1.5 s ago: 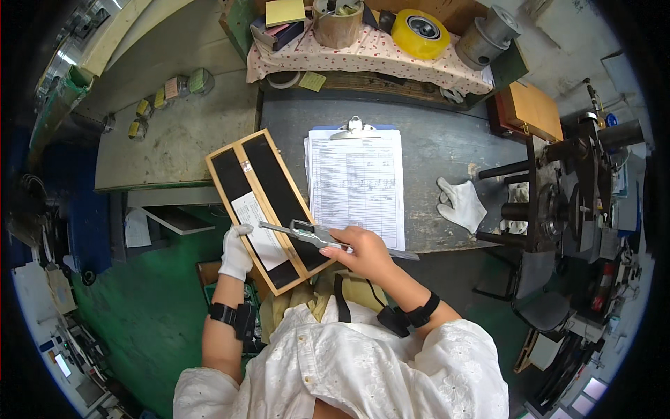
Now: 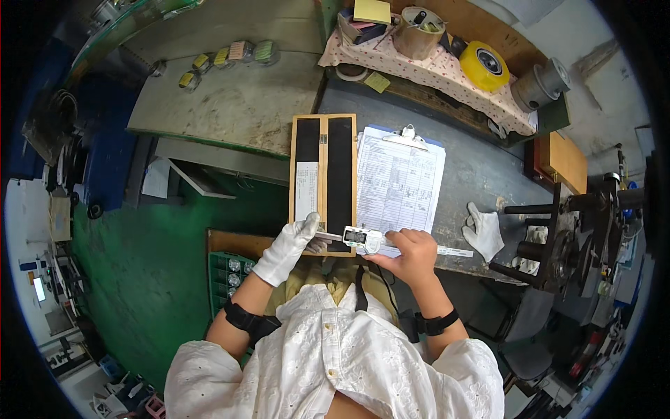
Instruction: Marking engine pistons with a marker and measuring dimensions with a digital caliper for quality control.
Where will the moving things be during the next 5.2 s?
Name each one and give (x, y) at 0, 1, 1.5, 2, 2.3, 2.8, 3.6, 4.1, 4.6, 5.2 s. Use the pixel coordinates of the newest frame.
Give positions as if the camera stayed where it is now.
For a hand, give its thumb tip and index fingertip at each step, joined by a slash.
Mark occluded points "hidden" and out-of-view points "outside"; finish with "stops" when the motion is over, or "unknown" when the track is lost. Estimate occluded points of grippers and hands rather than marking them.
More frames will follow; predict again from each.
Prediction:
digital caliper: (366, 240) (352, 241) (328, 245) (307, 293) (328, 303) (331, 311) (272, 296) (345, 267) (385, 250) (397, 252)
silver engine piston: (249, 268) (249, 268) (249, 268) (249, 268) (249, 268) (257, 270) (212, 270) (232, 256) (282, 235) (278, 234)
left hand: (316, 217)/(323, 235) (356, 259)/(357, 245) (325, 274)/(323, 275) (252, 281)/(256, 288) (252, 271)/(254, 271) (257, 270)/(258, 272) (210, 264)/(213, 258) (222, 244)/(242, 236) (273, 243)/(264, 204) (234, 214)/(290, 209)
right hand: (368, 257)/(390, 240) (358, 258)/(378, 242) (328, 267)/(344, 248) (308, 308)/(317, 293) (328, 312)/(334, 303) (327, 321)/(339, 313) (273, 310)/(292, 299) (341, 287)/(362, 274) (383, 272)/(401, 259) (395, 271)/(411, 258)

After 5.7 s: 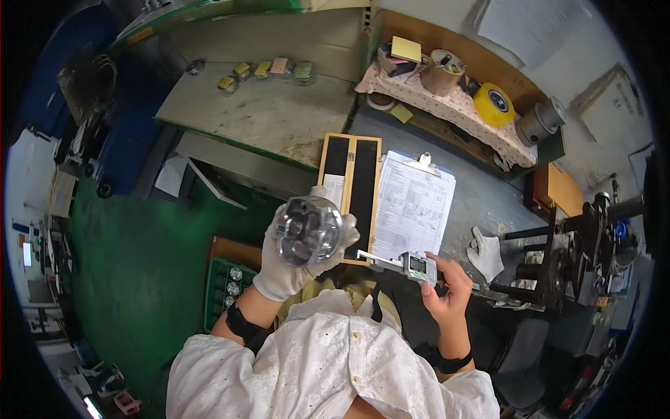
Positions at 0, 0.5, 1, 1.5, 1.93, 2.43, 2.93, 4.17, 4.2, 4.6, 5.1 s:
digital caliper: (420, 268) (410, 264) (415, 270) (416, 268) (418, 264) (431, 268) (433, 270) (438, 275) (438, 275) (438, 276) (426, 286)
silver engine piston: (309, 230) (313, 243) (339, 258) (329, 249) (330, 242) (332, 245) (338, 253) (323, 260) (321, 260) (321, 264) (316, 258)
left hand: (280, 205)/(322, 195) (284, 212)/(321, 196) (313, 229)/(345, 206) (304, 220)/(342, 203) (305, 216)/(341, 199) (309, 222)/(337, 195) (332, 252)/(343, 208) (328, 264)/(335, 220) (328, 265)/(336, 221) (330, 276)/(338, 216) (271, 254)/(317, 200)
right hand: (417, 285)/(430, 258) (410, 283)/(425, 251) (413, 289)/(426, 255) (406, 294)/(425, 247) (409, 290)/(427, 246) (422, 284)/(436, 253) (424, 284)/(437, 252) (428, 286)/(440, 257) (428, 286)/(441, 257) (432, 289)/(443, 258) (429, 305)/(443, 262)

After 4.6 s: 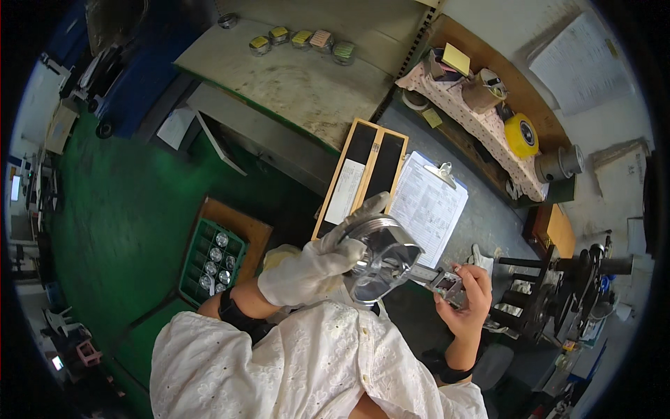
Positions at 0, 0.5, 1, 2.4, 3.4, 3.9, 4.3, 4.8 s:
digital caliper: (448, 285) (446, 293) (434, 291) (431, 276) (426, 265) (426, 263) (434, 279) (444, 277)
silver engine piston: (380, 259) (351, 249) (334, 244) (346, 237) (346, 226) (346, 222) (326, 215) (339, 229)
left hand: (363, 269)/(380, 208) (313, 237)/(357, 186) (295, 223)/(337, 179) (307, 213)/(352, 181) (317, 202)/(359, 199) (317, 200)/(356, 198) (306, 194)/(333, 192) (328, 211)/(346, 207)
right hand: (439, 297)/(457, 269) (443, 312)/(468, 273) (433, 325)/(463, 275) (430, 309)/(459, 260) (421, 296)/(448, 254) (423, 282)/(443, 252) (432, 295)/(442, 278) (434, 290)/(453, 286)

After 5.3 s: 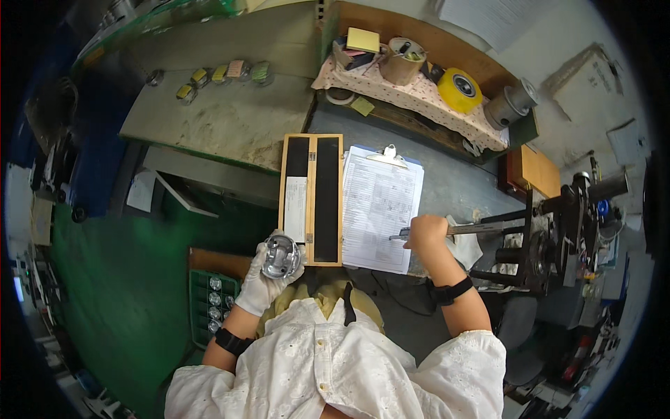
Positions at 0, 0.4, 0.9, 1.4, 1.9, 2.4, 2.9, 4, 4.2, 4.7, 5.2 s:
digital caliper: (410, 234) (368, 208) (307, 166) (307, 165) (305, 165) stops
silver engine piston: (281, 257) (256, 261) (218, 284) (223, 283) (230, 278) (231, 275) (232, 276) (238, 276) stops
left hand: (260, 247)/(279, 235) (234, 253)/(253, 241) (197, 280)/(212, 267) (203, 280)/(216, 267) (209, 274)/(224, 261) (209, 272)/(228, 260) (209, 274)/(232, 262) (213, 273)/(238, 262) stops
right hand: (406, 249)/(420, 235) (368, 230)/(377, 203) (301, 186)/(318, 162) (305, 182)/(319, 160) (301, 184)/(301, 163) (301, 183)/(301, 162) (301, 182)/(301, 158) (300, 190)/(298, 161) (299, 191)/(296, 162) (294, 187)/(301, 159) (306, 187)/(314, 161)

